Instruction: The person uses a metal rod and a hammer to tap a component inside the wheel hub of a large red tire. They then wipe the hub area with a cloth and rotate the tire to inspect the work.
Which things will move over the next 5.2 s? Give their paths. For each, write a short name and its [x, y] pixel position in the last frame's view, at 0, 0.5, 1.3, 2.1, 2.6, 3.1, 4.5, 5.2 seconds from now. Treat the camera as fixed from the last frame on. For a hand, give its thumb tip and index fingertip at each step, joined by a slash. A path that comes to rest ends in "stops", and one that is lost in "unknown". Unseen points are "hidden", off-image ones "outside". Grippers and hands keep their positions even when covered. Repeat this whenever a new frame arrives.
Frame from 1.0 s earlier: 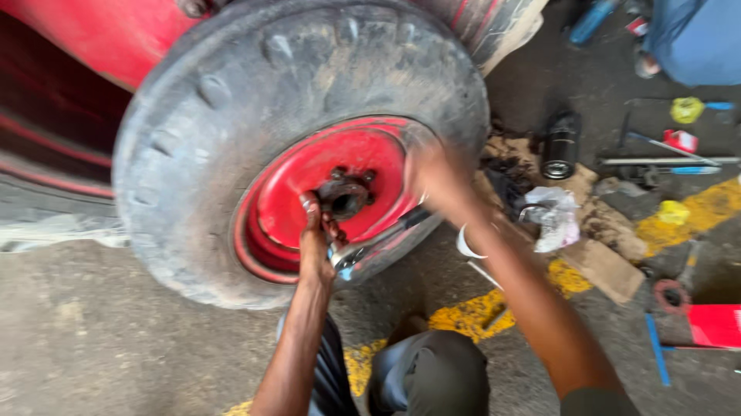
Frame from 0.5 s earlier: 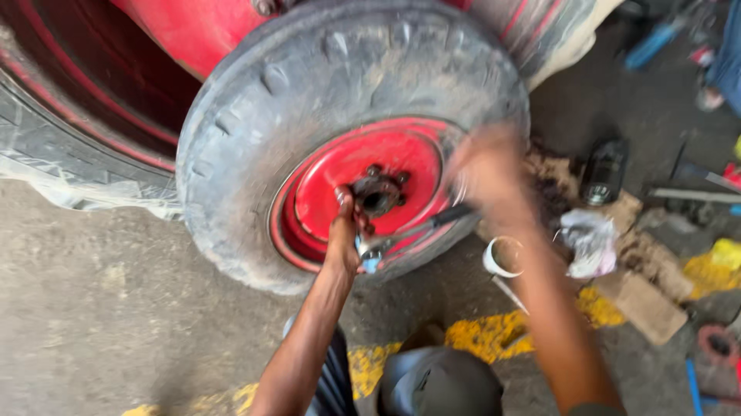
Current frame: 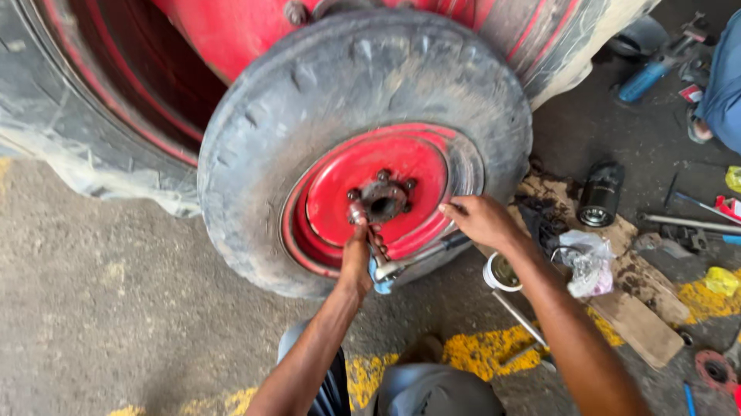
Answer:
chrome ratchet wrench with black grip and socket extension: [408, 260] [390, 263] [403, 257] [396, 263] [435, 233] [436, 226] [439, 217] [445, 212]
small blue cloth: [381, 282] [369, 287] [382, 285] [375, 290] [407, 263] [412, 257] [421, 243] [421, 237]
left hand: [360, 221]/[376, 230] [347, 231]/[369, 235] [358, 232]/[368, 242] [356, 236]/[367, 244] [388, 203]/[401, 213] [389, 192]/[403, 201] [396, 191]/[399, 196] [398, 181]/[403, 192]
right hand: [441, 210]/[447, 210] [403, 206]/[416, 208] [430, 162]/[442, 174] [430, 206]/[435, 216] [464, 177]/[472, 179] [467, 152]/[479, 152] [526, 131]/[523, 137] [504, 153]/[501, 151]

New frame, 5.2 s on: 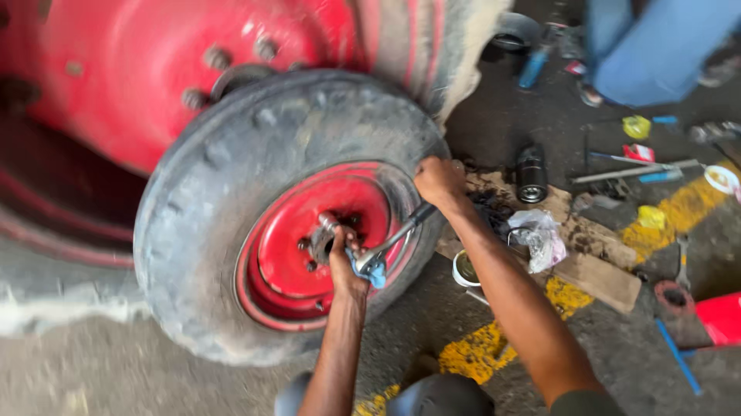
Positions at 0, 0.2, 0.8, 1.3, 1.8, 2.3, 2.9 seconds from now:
chrome ratchet wrench with black grip and socket extension: [389, 242] [389, 244] [410, 278] [412, 275] [421, 276] [423, 269] [429, 273]
small blue cloth: [375, 273] [375, 276] [404, 309] [402, 306] [403, 306] [402, 297] [414, 300]
left hand: [336, 228]/[345, 237] [336, 231]/[345, 238] [367, 263]/[381, 272] [365, 258]/[380, 267] [368, 256]/[383, 266] [371, 246]/[383, 257] [388, 256]/[401, 256]
right hand: [421, 173]/[418, 172] [409, 179]/[411, 179] [417, 211]/[425, 211] [421, 206]/[427, 208] [484, 152]/[487, 160] [490, 192]/[495, 186] [473, 232]/[463, 243]

